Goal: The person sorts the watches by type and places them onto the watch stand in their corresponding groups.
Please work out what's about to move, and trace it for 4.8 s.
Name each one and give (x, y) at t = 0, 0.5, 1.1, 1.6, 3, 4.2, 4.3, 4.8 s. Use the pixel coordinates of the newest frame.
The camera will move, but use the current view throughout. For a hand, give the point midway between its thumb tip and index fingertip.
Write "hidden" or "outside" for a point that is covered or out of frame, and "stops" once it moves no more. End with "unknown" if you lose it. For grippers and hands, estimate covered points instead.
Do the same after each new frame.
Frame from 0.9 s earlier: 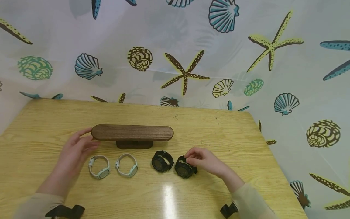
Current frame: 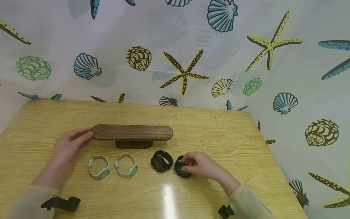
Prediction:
black round digital watch: (183, 167) (183, 166) (187, 147) (181, 136) (167, 133) (152, 132) (150, 132) (145, 131)
right hand: (172, 160) (173, 158) (178, 139) (176, 129) (163, 127) (148, 128) (146, 128) (142, 129)

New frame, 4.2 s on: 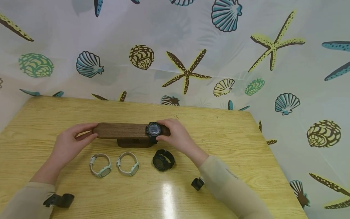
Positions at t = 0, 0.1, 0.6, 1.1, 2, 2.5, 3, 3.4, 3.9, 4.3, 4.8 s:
black round digital watch: (154, 131) (152, 131) (147, 130) stops
black round digital watch: (164, 160) (164, 160) (164, 160) (164, 160) (162, 162) (162, 162) (163, 160) (165, 151) (181, 131) (183, 129) (176, 130)
right hand: (150, 127) (148, 128) (144, 128) (147, 130) (153, 157) (153, 156) (153, 155) (156, 147) (170, 129) (173, 127) (166, 127)

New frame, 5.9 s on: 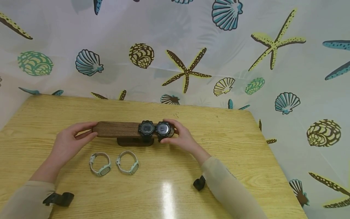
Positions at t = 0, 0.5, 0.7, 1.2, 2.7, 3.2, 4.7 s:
white square-faced watch: (101, 165) (101, 165) (101, 165) (101, 165) (101, 165) (101, 165) (102, 156)
left hand: (97, 126) (97, 126) (97, 126) (97, 127) (96, 127) (108, 153) (103, 147)
right hand: (155, 128) (156, 128) (158, 128) (162, 128) stops

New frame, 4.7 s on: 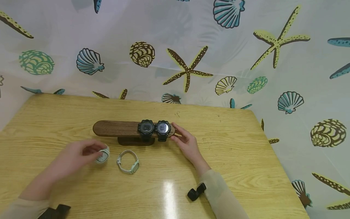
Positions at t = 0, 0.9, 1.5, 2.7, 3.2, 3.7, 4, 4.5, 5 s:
white square-faced watch: (102, 155) (86, 134) (94, 128) (93, 128) (94, 127) (94, 127) (94, 127) (99, 126) (99, 126)
left hand: (103, 146) (85, 126) (92, 122) (92, 126) (93, 125) (93, 125) (94, 124) (100, 124) (98, 125)

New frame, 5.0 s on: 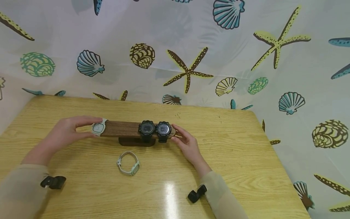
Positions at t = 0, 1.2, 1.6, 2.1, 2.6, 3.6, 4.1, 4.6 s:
white square-faced watch: (99, 128) (120, 129) (128, 130) stops
left hand: (98, 126) (118, 128) (124, 129) (125, 129) (130, 153) (131, 163) stops

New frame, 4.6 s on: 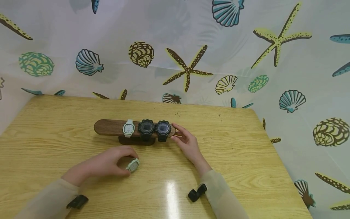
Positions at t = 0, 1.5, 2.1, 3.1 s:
white square-faced watch: (132, 165) (86, 129) (93, 124) (96, 127)
left hand: (130, 160) (88, 125) (94, 121) (99, 124)

